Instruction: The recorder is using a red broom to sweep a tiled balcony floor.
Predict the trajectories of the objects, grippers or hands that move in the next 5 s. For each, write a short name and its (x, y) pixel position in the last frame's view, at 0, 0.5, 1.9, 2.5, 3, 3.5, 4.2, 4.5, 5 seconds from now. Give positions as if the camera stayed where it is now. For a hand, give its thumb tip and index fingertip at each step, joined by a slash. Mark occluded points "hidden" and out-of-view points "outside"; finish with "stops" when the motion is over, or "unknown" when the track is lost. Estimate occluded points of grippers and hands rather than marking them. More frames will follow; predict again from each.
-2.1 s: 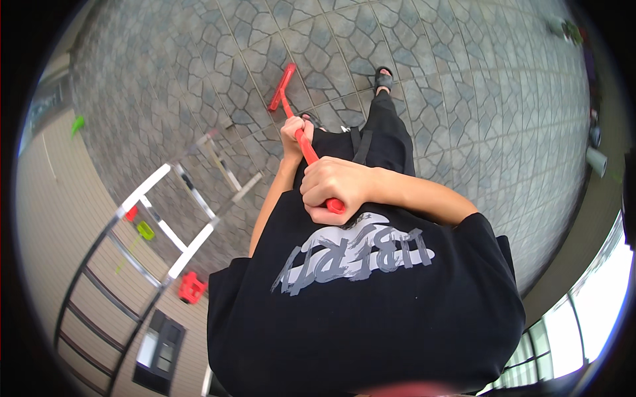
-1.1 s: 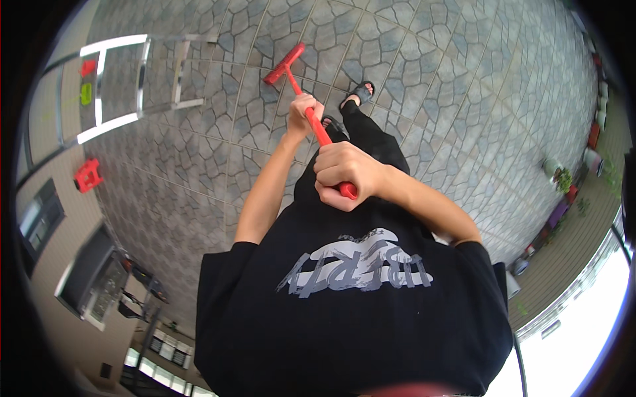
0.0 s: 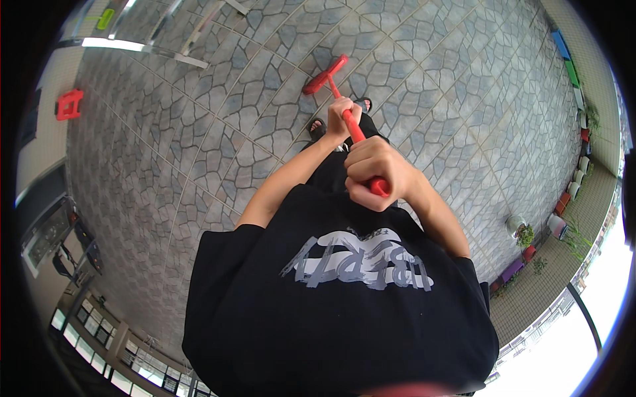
red broom: (349, 119) (329, 137) (305, 181) (326, 233) (348, 216) (293, 211) (297, 103) (343, 64) (400, 51)
left hand: (355, 106)/(346, 114) (334, 119)/(326, 131) (306, 158)/(307, 163) (321, 211)/(302, 200) (352, 204)/(326, 176) (323, 207)/(323, 227) (304, 155)/(291, 181) (351, 66)/(351, 78) (433, 44)/(430, 58)
right hand: (354, 185)/(372, 182) (344, 228)/(357, 223) outside/(280, 19) (314, 85)/(252, 149) (296, 110)/(252, 158) (333, 187)/(299, 168) (293, 103)/(307, 92) (343, 78)/(341, 71) (386, 56)/(379, 48)

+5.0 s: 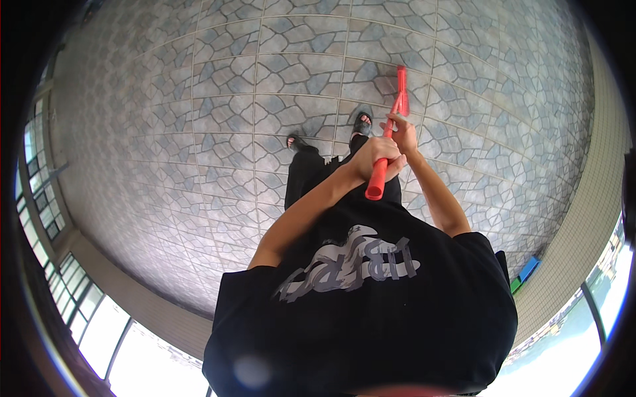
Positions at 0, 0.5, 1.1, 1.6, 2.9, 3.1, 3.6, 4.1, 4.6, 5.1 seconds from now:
red broom: (388, 134) (313, 142) (321, 150) (240, 178) (226, 206) (242, 198) (229, 210) (221, 219) (235, 211) (231, 256)
left hand: (403, 159)/(387, 163) (310, 168)/(294, 179) (325, 185)/(310, 194) (220, 205)/(215, 216) (207, 239)/(206, 246) (223, 238)/(217, 243) (209, 238)/(211, 243) (202, 253)/(202, 259) (220, 242)/(222, 250) (221, 283)/(224, 285)
right hand: (383, 124)/(387, 114) (325, 132)/(319, 121) (327, 133)/(327, 127) (259, 154)/(266, 153) (242, 185)/(250, 182) (258, 172)/(266, 170) (241, 188)/(250, 185) (237, 194)/(244, 191) (250, 188)/(255, 190) (241, 235)/(244, 232)

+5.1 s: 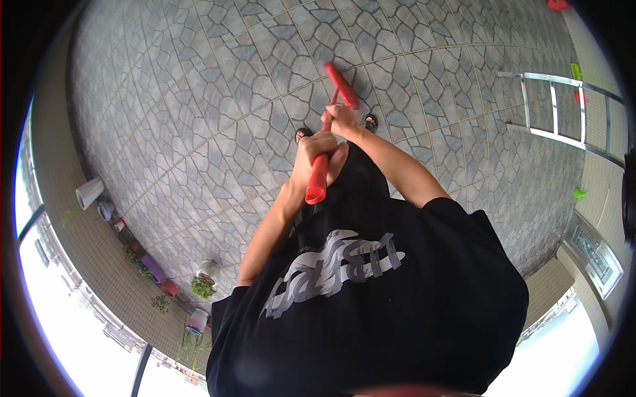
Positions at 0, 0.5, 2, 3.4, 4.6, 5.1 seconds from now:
red broom: (327, 126) (314, 144) (207, 192) (87, 130) (75, 87) (79, 57)
left hand: (343, 150)/(334, 155) (314, 181)/(303, 188) (205, 199)/(200, 199) (103, 124)/(106, 129) (89, 90)/(89, 91) (94, 57)/(95, 56)
right hand: (324, 117)/(328, 118) (319, 127)/(324, 126) (239, 160)/(237, 152) (73, 125)/(71, 121) (66, 80)/(65, 76) unknown

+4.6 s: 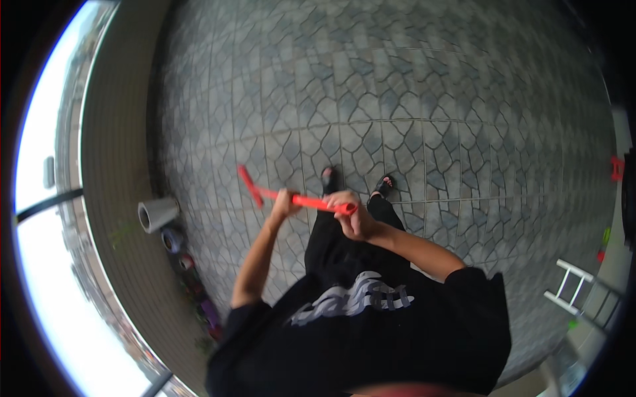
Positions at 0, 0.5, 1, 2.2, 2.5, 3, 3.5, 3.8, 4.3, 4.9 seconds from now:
red broom: (301, 200) (340, 149) (373, 160) (404, 205) (417, 205) (403, 206) (477, 201) (493, 213) (510, 250) (505, 283)
left hand: (305, 201)/(303, 200) (345, 157)/(342, 153) (375, 162)/(378, 157) (395, 199)/(394, 195) (405, 195)/(404, 195) (384, 190)/(381, 189) (455, 198)/(453, 195) (473, 209)/(474, 209) (482, 239)/(482, 238) (484, 268)/(485, 267)
right hand: (333, 215)/(333, 203) (361, 179)/(374, 173) (383, 196)/(392, 198) (422, 241)/(434, 241) (450, 241)/(456, 238) (444, 224)/(448, 218) (518, 225)/(523, 222) (522, 247)/(534, 245) (533, 292)/(541, 290) (520, 318)/(527, 319)

